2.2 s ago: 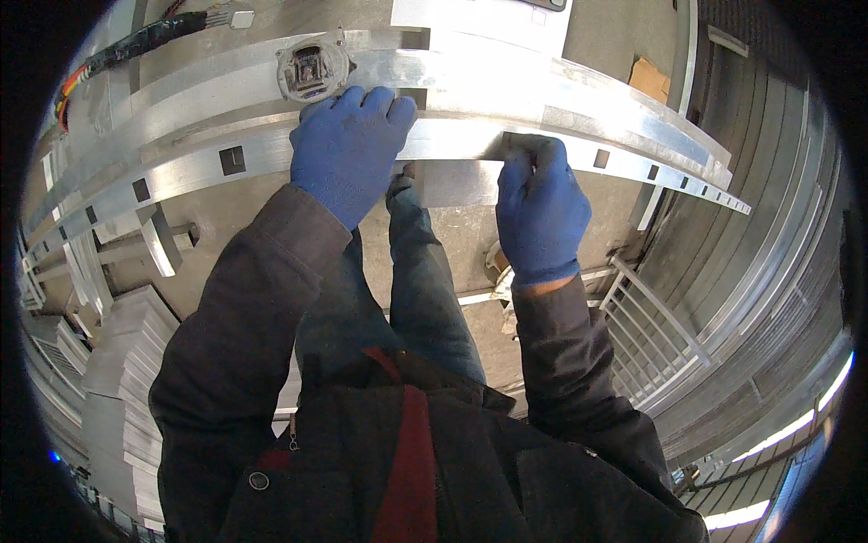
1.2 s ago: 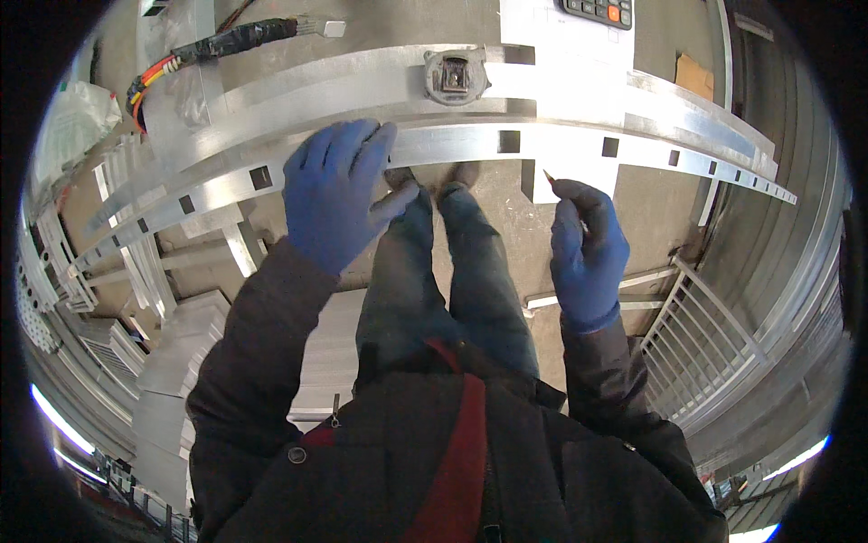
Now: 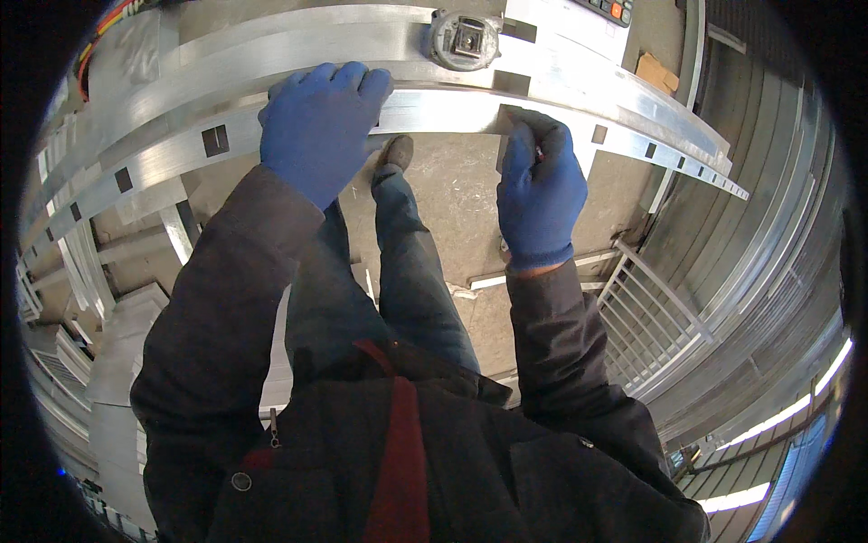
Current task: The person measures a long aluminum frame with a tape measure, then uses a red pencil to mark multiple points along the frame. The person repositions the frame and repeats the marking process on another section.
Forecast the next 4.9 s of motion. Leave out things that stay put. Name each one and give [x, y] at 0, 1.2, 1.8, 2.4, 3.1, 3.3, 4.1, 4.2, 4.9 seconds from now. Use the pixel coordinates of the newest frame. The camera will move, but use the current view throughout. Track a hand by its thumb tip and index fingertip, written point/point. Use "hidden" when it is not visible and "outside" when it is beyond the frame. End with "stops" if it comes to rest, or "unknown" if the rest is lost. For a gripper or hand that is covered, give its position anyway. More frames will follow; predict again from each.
red pencil: [510, 114] [466, 158] [370, 119] [368, 118] [371, 138] [372, 137] hidden hidden hidden
left hand: [372, 126]/[377, 79] [316, 142]/[307, 71] [274, 125]/[274, 91] [284, 148]/[286, 90] [277, 125]/[279, 90] [279, 144]/[280, 86] [270, 120]/[275, 94] [274, 126]/[278, 93] [281, 146]/[284, 91]
right hand: [515, 130]/[521, 123] [481, 179]/[478, 158] [382, 140]/[382, 122] [374, 143]/[376, 124] [372, 172]/[377, 147] [374, 172]/[376, 146] [359, 129]/[369, 109] [362, 129]/[375, 116] [364, 125]/[380, 123]

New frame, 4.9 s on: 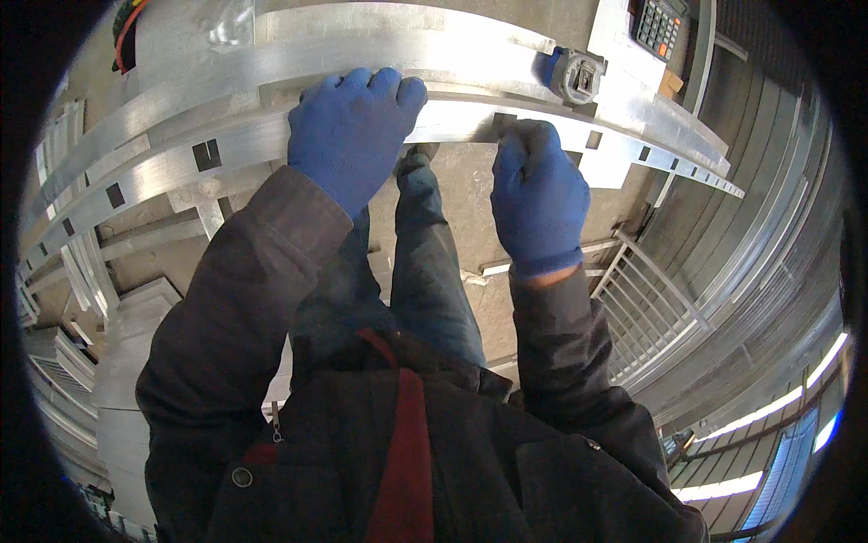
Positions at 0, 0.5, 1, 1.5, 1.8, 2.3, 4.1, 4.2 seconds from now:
long aluminum rail with square holes: [469, 122] [469, 122] [469, 122] [469, 122] [469, 122] [469, 122] [449, 118] [448, 119]
red pencil: hidden [539, 181] [522, 159] [508, 133] [507, 126] hidden [597, 203] [600, 201]
left hand: [388, 138]/[402, 85] [383, 115]/[400, 84] [392, 129]/[400, 84] [388, 136]/[403, 85] [394, 126]/[406, 85] [398, 115]/[408, 87] [384, 136]/[392, 83] [384, 136]/[392, 83]
right hand: [503, 136]/[512, 137] [545, 213]/[543, 191] [527, 201]/[522, 168] [529, 159]/[515, 138] [518, 149]/[516, 134] [506, 137]/[505, 128] [606, 234]/[601, 211] [608, 232]/[604, 209]

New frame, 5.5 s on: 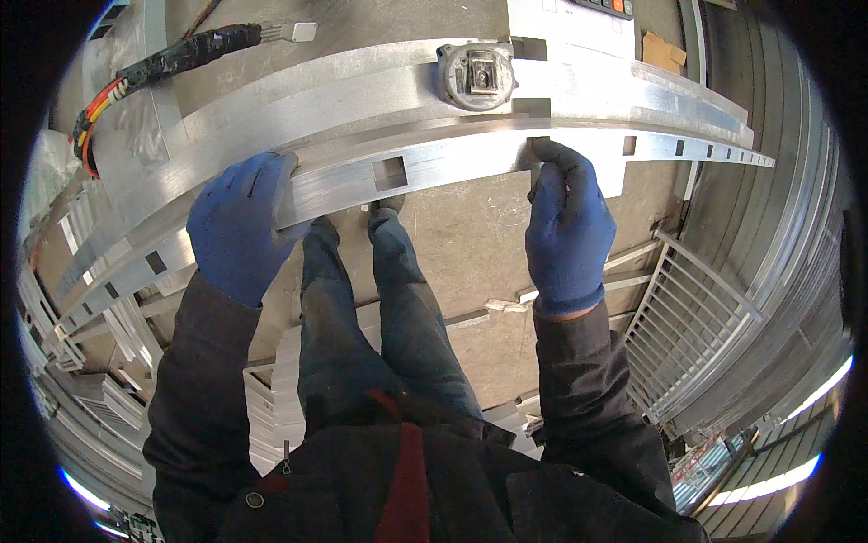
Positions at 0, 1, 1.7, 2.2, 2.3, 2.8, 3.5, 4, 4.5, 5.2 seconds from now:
long aluminum rail with square holes: [355, 182] [307, 198] stops
red pencil: hidden [407, 260] [253, 248] [242, 224] [241, 221] [237, 222] [212, 244] [150, 278] [153, 264] [134, 280]
left hand: [295, 212]/[286, 158] [252, 242]/[220, 181] [189, 261]/[165, 216] [190, 262]/[167, 218] [189, 261]/[165, 218] [190, 260]/[165, 219] [190, 265]/[163, 214] [169, 277]/[143, 232] [167, 271]/[147, 231] [155, 266]/[144, 239]
right hand: [542, 171]/[543, 152] [438, 290]/[420, 271] [267, 284]/[262, 265] [249, 253]/[246, 234] [245, 250]/[244, 231] [237, 243]/[244, 228] [223, 279]/[221, 262] [159, 305]/[153, 290] [160, 285]/[155, 271] [154, 282]/[159, 270]

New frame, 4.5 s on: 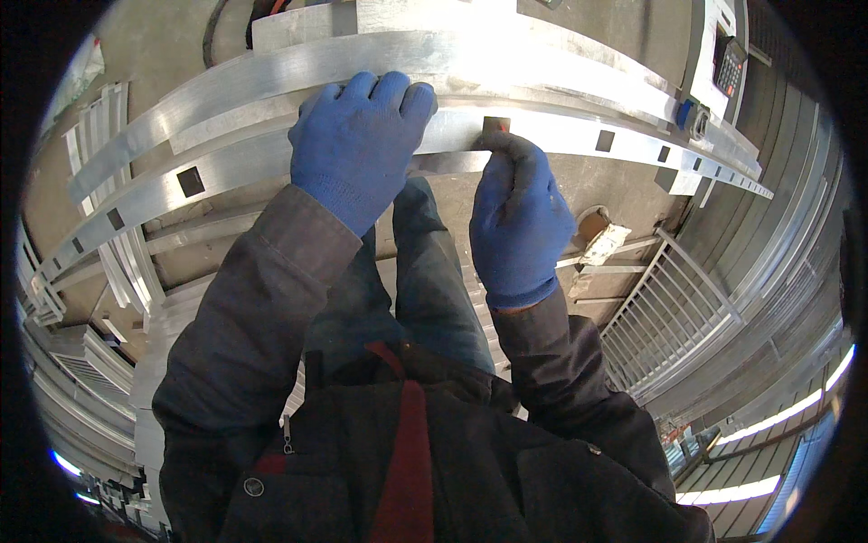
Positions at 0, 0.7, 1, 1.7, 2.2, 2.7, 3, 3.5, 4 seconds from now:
red pencil: [499, 128] [505, 133] [509, 136] [332, 156] [335, 142] [329, 135] [324, 138] [376, 160] [370, 271]
left hand: [402, 149]/[415, 88] [402, 135]/[417, 95] [413, 146]/[416, 85] [305, 146]/[294, 108] [303, 144]/[298, 110] [299, 143]/[299, 109] [301, 145]/[300, 109] [299, 150]/[296, 111] [261, 176]/[226, 119]
right hand: [494, 155]/[496, 137] [502, 148]/[502, 138] [534, 178]/[517, 157] [336, 201]/[330, 173] [327, 175]/[330, 157] [320, 167]/[335, 147] [319, 166]/[339, 145] [397, 215]/[381, 194] [373, 307]/[368, 288]

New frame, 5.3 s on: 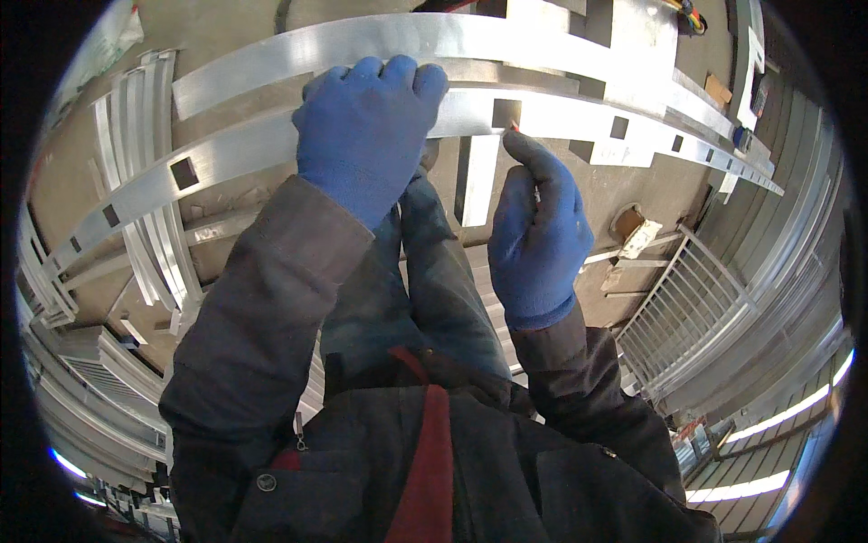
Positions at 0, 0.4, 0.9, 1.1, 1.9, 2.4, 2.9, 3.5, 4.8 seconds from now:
red pencil: [515, 128] [515, 116] [514, 106] [513, 104] [507, 100] [555, 142] [467, 193] [464, 184] [376, 189]
left hand: [414, 106]/[424, 78] [407, 111]/[419, 77] [413, 114]/[422, 78] [417, 114]/[424, 78] [413, 114]/[419, 83] [396, 121]/[410, 71] [301, 150]/[284, 85] [205, 178]/[178, 124] [300, 139]/[296, 92]
right hand: [519, 170]/[515, 139] [505, 152]/[505, 128] [501, 135]/[502, 118] [508, 139]/[506, 126] [510, 125]/[510, 118] [579, 181]/[557, 166] [491, 232]/[476, 219] [496, 220]/[472, 201] [389, 235]/[380, 214]

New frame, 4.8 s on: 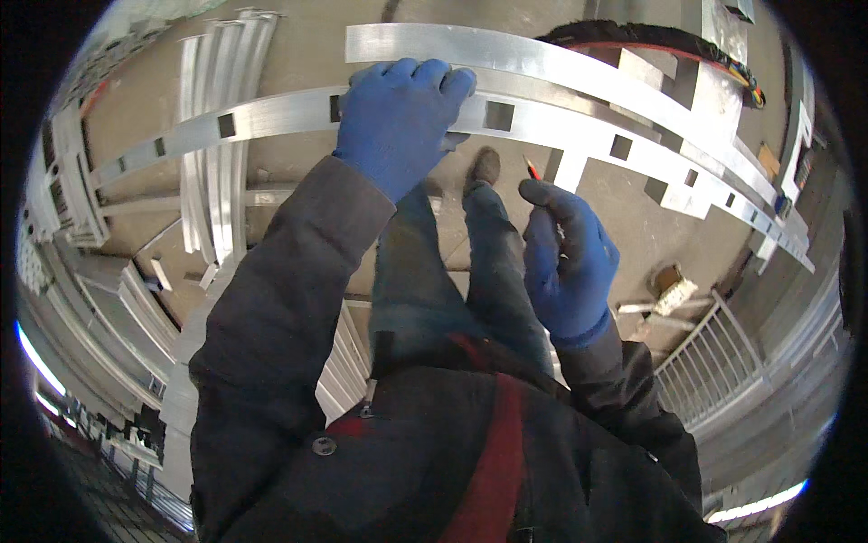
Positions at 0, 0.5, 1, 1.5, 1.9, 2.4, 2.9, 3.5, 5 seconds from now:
long aluminum rail with square holes: [742, 208] [742, 208] [742, 208] [742, 208] [742, 208] [742, 208] [744, 209] [738, 207] [696, 407]
red pencil: [533, 172] [505, 127] [503, 119] [506, 121] [504, 115] [551, 185] [590, 259] hidden hidden
left hand: [448, 118]/[461, 77] [452, 113]/[462, 88] [452, 112]/[461, 86] [451, 120]/[459, 88] [450, 116]/[457, 88] [447, 116]/[460, 86] [421, 124]/[452, 76] [362, 148]/[358, 92] [169, 337]/[124, 321]
right hand: [533, 212]/[533, 192] [491, 159]/[497, 138] [485, 147]/[494, 129] [484, 148]/[499, 129] [496, 139]/[501, 126] [503, 132]/[502, 123] [590, 295]/[585, 279] [555, 366]/[553, 357] [727, 468]/[737, 434]

